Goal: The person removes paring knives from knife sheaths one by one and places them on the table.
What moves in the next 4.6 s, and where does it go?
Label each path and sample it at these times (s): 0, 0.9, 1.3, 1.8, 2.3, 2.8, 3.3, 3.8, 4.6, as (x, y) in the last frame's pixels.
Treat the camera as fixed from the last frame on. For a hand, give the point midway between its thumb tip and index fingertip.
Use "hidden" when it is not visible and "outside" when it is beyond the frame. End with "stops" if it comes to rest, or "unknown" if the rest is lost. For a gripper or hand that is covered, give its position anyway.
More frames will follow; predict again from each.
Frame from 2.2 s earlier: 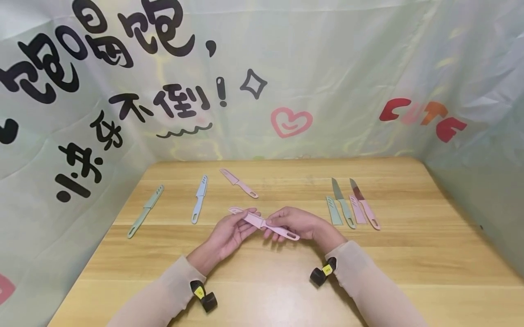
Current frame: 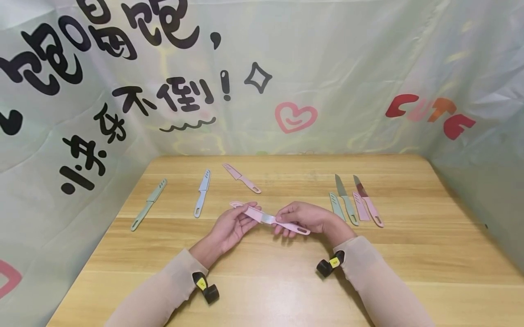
pink-handled paring knife: (278, 222) (281, 222) (283, 222) (286, 220) (290, 220) (291, 219) (294, 219) (297, 215) (306, 204)
pink knife sheath: (249, 211) (247, 210) (246, 209) (245, 208) (244, 206) (241, 205) (240, 204) (240, 205) (252, 204)
left hand: (254, 206) (253, 205) (252, 204) (250, 203) (248, 201) (246, 200) (245, 199) (246, 199) (257, 199)
right hand: (279, 225) (283, 225) (285, 225) (288, 224) (292, 223) (294, 222) (296, 222) (300, 217) (310, 207)

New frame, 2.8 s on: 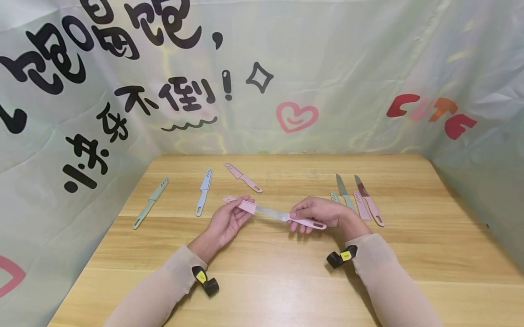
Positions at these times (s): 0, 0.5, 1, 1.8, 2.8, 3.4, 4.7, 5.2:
pink-handled paring knife: (292, 218) (295, 218) (298, 214) (307, 204) (313, 194) (318, 192) stops
pink knife sheath: (242, 204) (241, 204) (242, 204) (253, 204) (266, 196) (273, 193) (290, 189) (292, 188)
left hand: (248, 199) (246, 199) (247, 199) (259, 198) (269, 192) (278, 189) (296, 187) (298, 185)
right hand: (295, 222) (297, 221) (301, 216) (311, 206) (317, 196) (321, 193) stops

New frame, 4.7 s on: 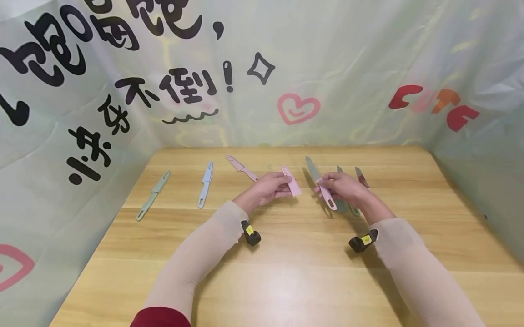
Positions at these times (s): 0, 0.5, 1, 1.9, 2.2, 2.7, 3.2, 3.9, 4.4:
pink-handled paring knife: (321, 183) (320, 183) (322, 183) (323, 189) stops
pink knife sheath: (292, 182) (293, 181) (299, 183) (307, 192) (309, 194) (312, 196) stops
left hand: (297, 180) (299, 178) (305, 181) (313, 192) (315, 195) (316, 196) (317, 197) stops
right hand: (324, 183) (324, 183) (325, 183) (327, 190) (326, 191) (326, 192) (328, 193) stops

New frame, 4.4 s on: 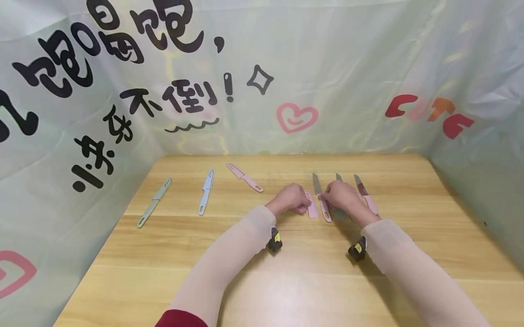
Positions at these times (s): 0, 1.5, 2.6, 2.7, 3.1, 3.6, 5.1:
left hand: (313, 205) (299, 188) (271, 169) (268, 169) (258, 168) (248, 170) (244, 175)
right hand: (330, 200) (320, 189) (288, 185) (286, 185) (277, 184) (266, 183) (269, 190)

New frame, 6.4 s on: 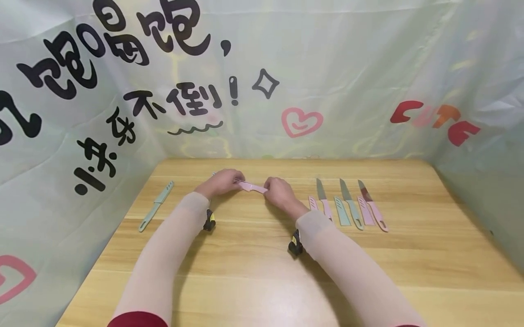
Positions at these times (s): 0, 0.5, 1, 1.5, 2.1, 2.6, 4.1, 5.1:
pink-handled paring knife: (253, 187) (253, 191) (254, 193) (256, 194) (257, 196) (257, 198) (257, 202) (260, 212)
pink knife sheath: (242, 184) (242, 189) (242, 191) (242, 191) (242, 192) (240, 192) (239, 196) (242, 205)
left hand: (248, 185) (247, 188) (246, 191) (248, 192) (247, 191) (244, 190) (244, 193) (246, 201)
right hand: (270, 191) (271, 193) (271, 195) (264, 197) (265, 201) (264, 204) (261, 204) (262, 214)

